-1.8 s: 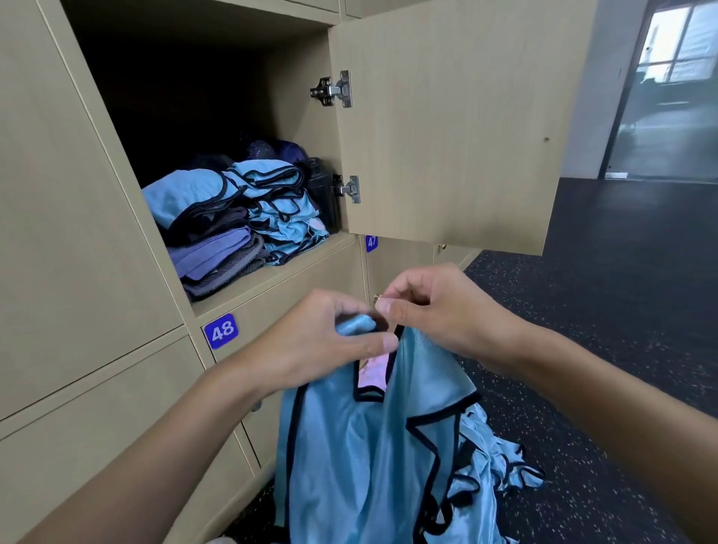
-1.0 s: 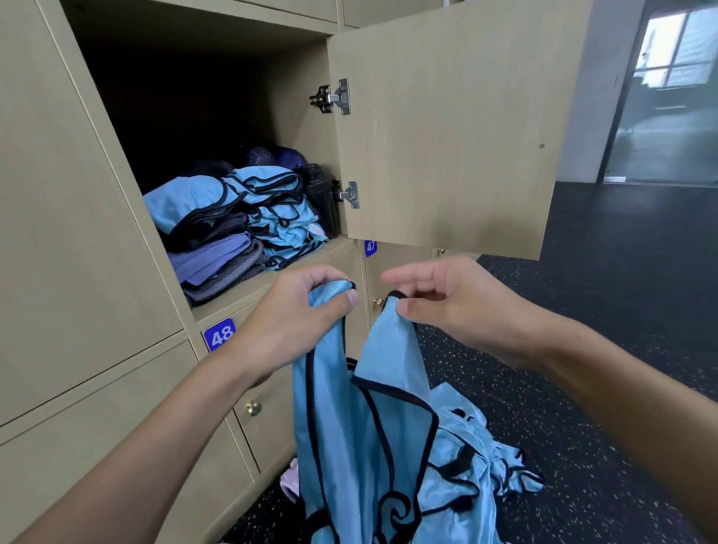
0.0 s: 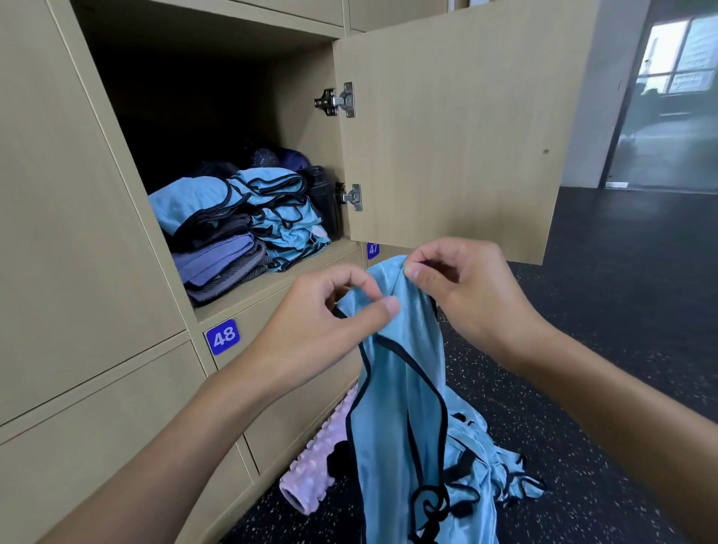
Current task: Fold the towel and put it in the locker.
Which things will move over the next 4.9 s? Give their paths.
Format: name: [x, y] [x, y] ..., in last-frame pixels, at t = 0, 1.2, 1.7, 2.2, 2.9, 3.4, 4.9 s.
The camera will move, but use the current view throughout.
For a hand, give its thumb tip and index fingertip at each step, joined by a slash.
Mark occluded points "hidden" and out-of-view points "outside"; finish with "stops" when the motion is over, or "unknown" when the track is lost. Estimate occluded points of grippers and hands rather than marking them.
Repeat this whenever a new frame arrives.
light blue vest with black trim: [398, 404] [417, 390] [411, 384] [400, 389] [415, 382] [413, 368] [395, 364]
left hand: [402, 305]/[380, 309] [383, 300]/[368, 262] [345, 251]/[341, 233] [351, 256]/[327, 225] [397, 282]/[376, 244] [414, 296]/[357, 218] [362, 273]/[297, 232]
right hand: [406, 264]/[403, 277] [419, 241]/[420, 253] [394, 281]/[416, 208] [397, 293]/[428, 213] [400, 291]/[426, 206] [398, 280]/[436, 195] [377, 325]/[418, 204]

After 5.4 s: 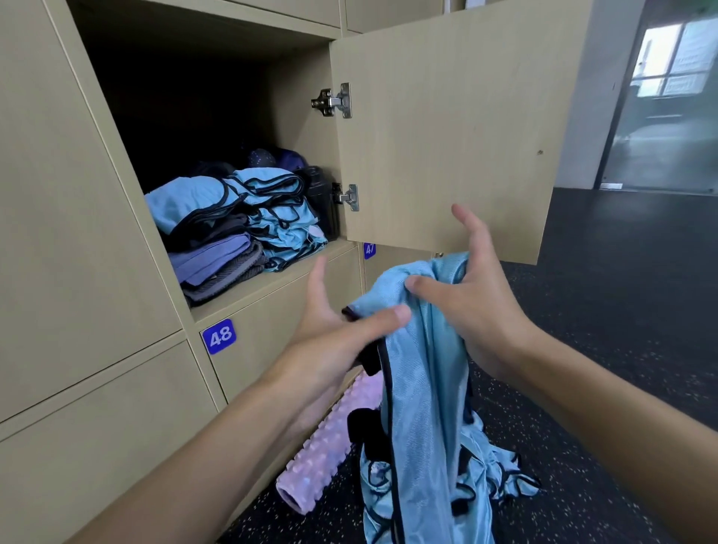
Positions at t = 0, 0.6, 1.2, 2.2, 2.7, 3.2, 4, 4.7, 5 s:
light blue vest with black trim: [421, 376] [369, 389] [392, 390] [380, 370] [368, 378] [372, 379] [355, 377] [378, 391] [402, 413]
left hand: [417, 316]/[333, 244] [351, 261]/[317, 240] [333, 264]/[307, 240] [319, 289]/[320, 298] [324, 271]/[319, 296] [310, 266]/[308, 292] [297, 263]/[296, 289] [348, 288]/[314, 323] [397, 302]/[386, 315]
right hand: [403, 274]/[449, 198] [384, 302]/[418, 214] [440, 257]/[445, 233] [447, 276]/[455, 286] [417, 309]/[420, 264] [429, 291]/[457, 313] [442, 294]/[448, 306] [414, 321]/[408, 297] [396, 308]/[375, 299]

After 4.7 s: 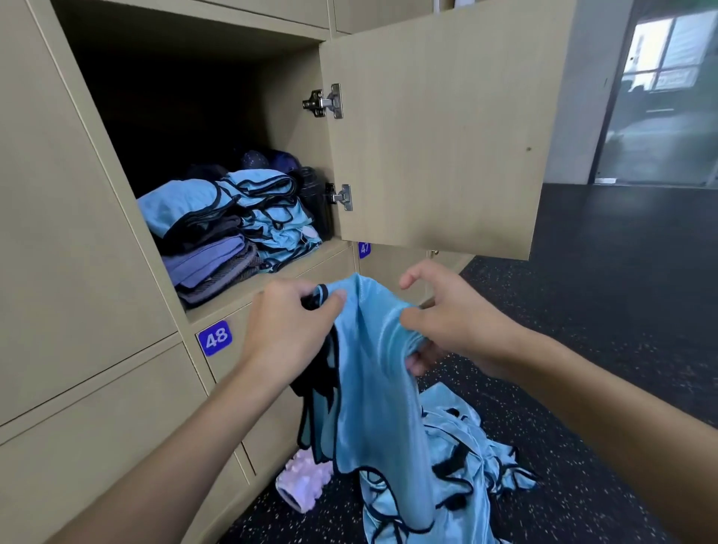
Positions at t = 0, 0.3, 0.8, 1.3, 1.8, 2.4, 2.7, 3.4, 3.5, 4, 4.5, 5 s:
light blue vest with black trim: [370, 387] [394, 408] [357, 378] [356, 355] [380, 334] [368, 318] [378, 317] [356, 298] [344, 278] [279, 196] [246, 178] [244, 183]
left hand: [340, 287]/[306, 321] [387, 299]/[377, 313] [323, 254]/[334, 248] [363, 293]/[299, 229] [388, 305]/[345, 258] [367, 292]/[312, 228] [390, 355]/[373, 247] [349, 294]/[332, 243] [337, 265]/[307, 221] [280, 188]/[266, 150] [250, 178]/[228, 144] [252, 190]/[232, 157]
right hand: [404, 318]/[399, 294] [386, 305]/[366, 296] [358, 346]/[370, 268] [368, 319]/[377, 257] [381, 293]/[376, 278] [373, 323]/[375, 248] [378, 315]/[366, 262] [351, 310]/[360, 236] [342, 297]/[349, 224] [279, 192]/[294, 167] [247, 167]/[246, 129] [249, 183]/[242, 149]

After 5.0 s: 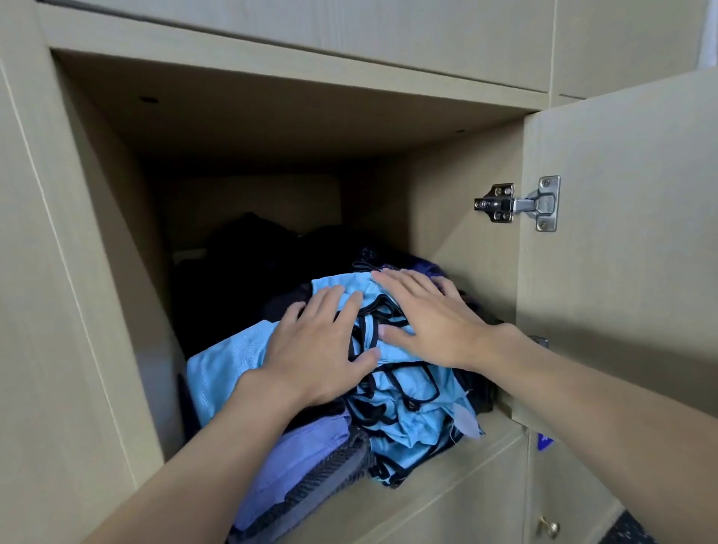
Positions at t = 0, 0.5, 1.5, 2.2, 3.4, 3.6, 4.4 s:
left hand: [380, 340]/[358, 281] [387, 342]/[362, 276] outside outside outside outside unknown
right hand: [376, 324]/[374, 269] [385, 341]/[389, 280] outside outside outside outside unknown

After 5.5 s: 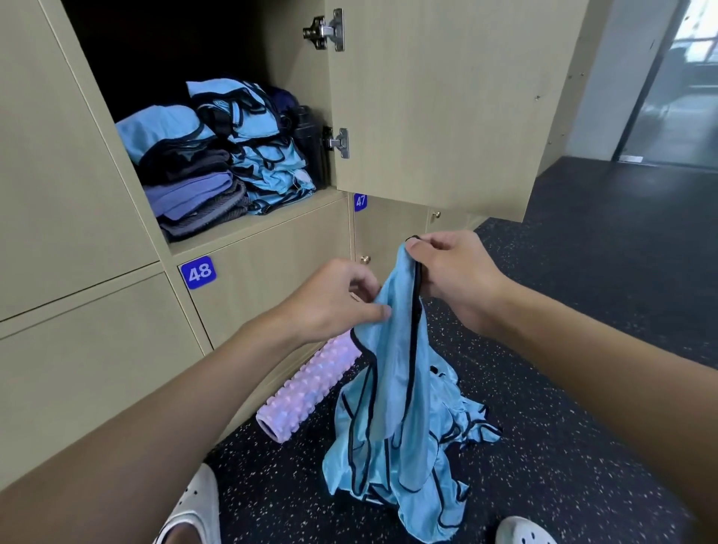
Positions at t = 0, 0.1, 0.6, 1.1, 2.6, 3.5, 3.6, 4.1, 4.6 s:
light blue vest with black trim: [390, 387] [393, 386] [391, 390] [399, 375] [403, 384] [409, 366] [414, 366] [401, 343] [402, 359]
left hand: [388, 312]/[378, 306] [383, 290]/[377, 294] [381, 303]/[376, 278] [355, 241]/[354, 236] [389, 232]/[401, 229] [403, 225]/[378, 207] [387, 220]/[373, 225] [329, 179]/[324, 174] [348, 254]/[348, 263]
right hand: [406, 241]/[399, 260] [404, 236]/[403, 252] [410, 240]/[416, 220] [407, 245]/[417, 213] [393, 255]/[409, 273] [398, 239]/[392, 247] [389, 237]/[386, 244] [393, 275]/[405, 281] [378, 278]/[384, 282]

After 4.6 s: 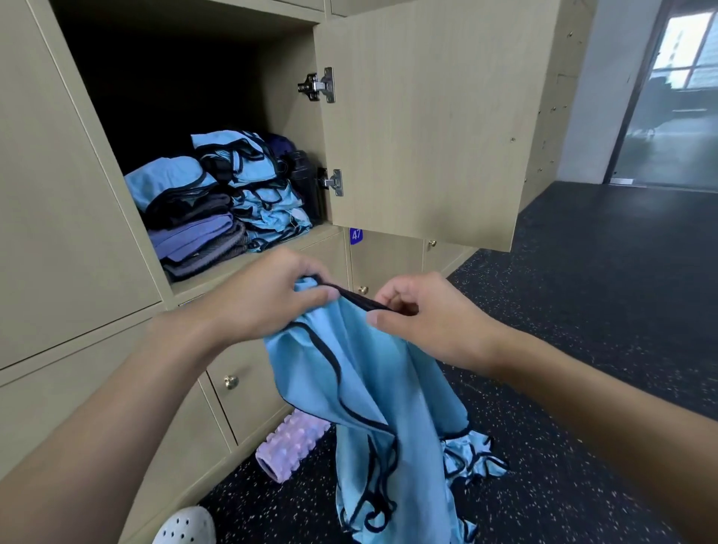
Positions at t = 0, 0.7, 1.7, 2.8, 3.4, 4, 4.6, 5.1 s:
light blue vest with black trim: [381, 398] [345, 401] [364, 410] [349, 402] [351, 408] [347, 421] [360, 410] [365, 425]
left hand: [337, 294]/[337, 302] [323, 311]/[316, 320] [384, 299]/[380, 303] [344, 262]/[323, 292] [368, 271]/[358, 289] [378, 282]/[378, 295] [356, 280]/[374, 295] [334, 286]/[356, 262]
right hand: [366, 316]/[372, 319] [384, 308]/[385, 316] [388, 294]/[382, 255] [416, 260]/[432, 289] [406, 291]/[369, 282] [390, 303]/[344, 287] [386, 303]/[395, 308] [395, 291]/[390, 298]

